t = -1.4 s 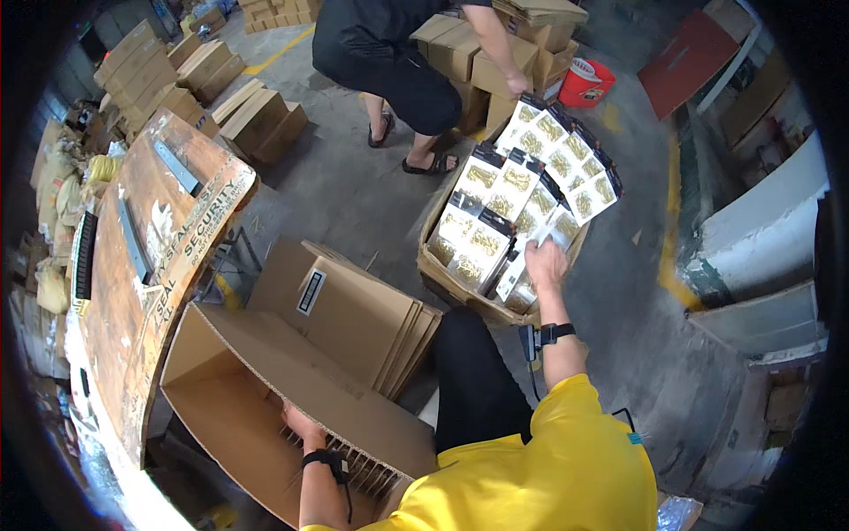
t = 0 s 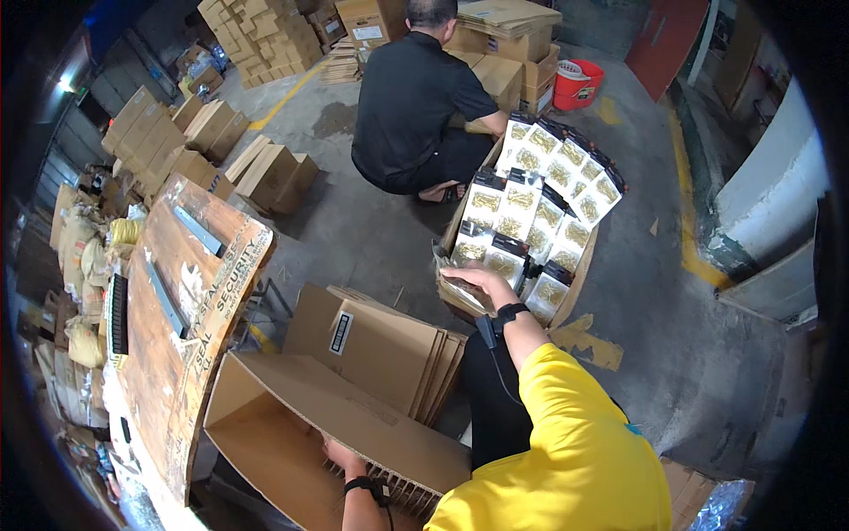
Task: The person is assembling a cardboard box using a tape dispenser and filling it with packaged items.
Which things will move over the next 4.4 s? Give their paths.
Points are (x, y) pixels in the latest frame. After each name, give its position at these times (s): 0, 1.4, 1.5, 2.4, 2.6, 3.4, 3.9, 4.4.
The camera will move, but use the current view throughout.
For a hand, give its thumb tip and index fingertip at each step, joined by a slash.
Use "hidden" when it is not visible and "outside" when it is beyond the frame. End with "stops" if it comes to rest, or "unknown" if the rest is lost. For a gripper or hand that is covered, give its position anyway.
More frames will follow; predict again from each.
blister packs of brass hardware: (460, 285) (527, 243) (527, 233) (344, 398) (334, 404) (349, 391) hidden hidden
blister packs of brass hardware: hidden hidden hidden hidden hidden hidden (524, 285) (555, 226)
left hand: (345, 428)/(340, 423) (350, 414)/(348, 413) (350, 415)/(348, 414) (378, 400)/(368, 395) (373, 398)/(363, 396) (351, 407)/(335, 396) (345, 407)/(335, 401) (340, 420)/(332, 415)
right hand: (455, 273)/(464, 284) (529, 239)/(536, 233) (533, 230)/(537, 224) (330, 391)/(343, 383) (316, 391)/(323, 382) (355, 392)/(359, 389) (219, 399)/(206, 384) (539, 238)/(544, 232)

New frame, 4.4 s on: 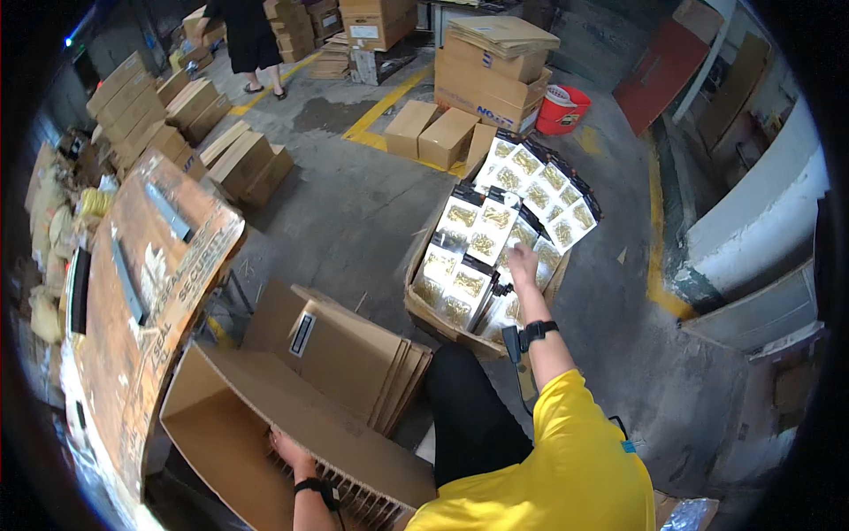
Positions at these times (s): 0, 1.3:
blister packs of brass hardware: (520, 243) (562, 225)
left hand: (292, 428)/(283, 423) (310, 376)/(312, 369)
right hand: (503, 254)/(509, 248) (581, 218)/(585, 211)

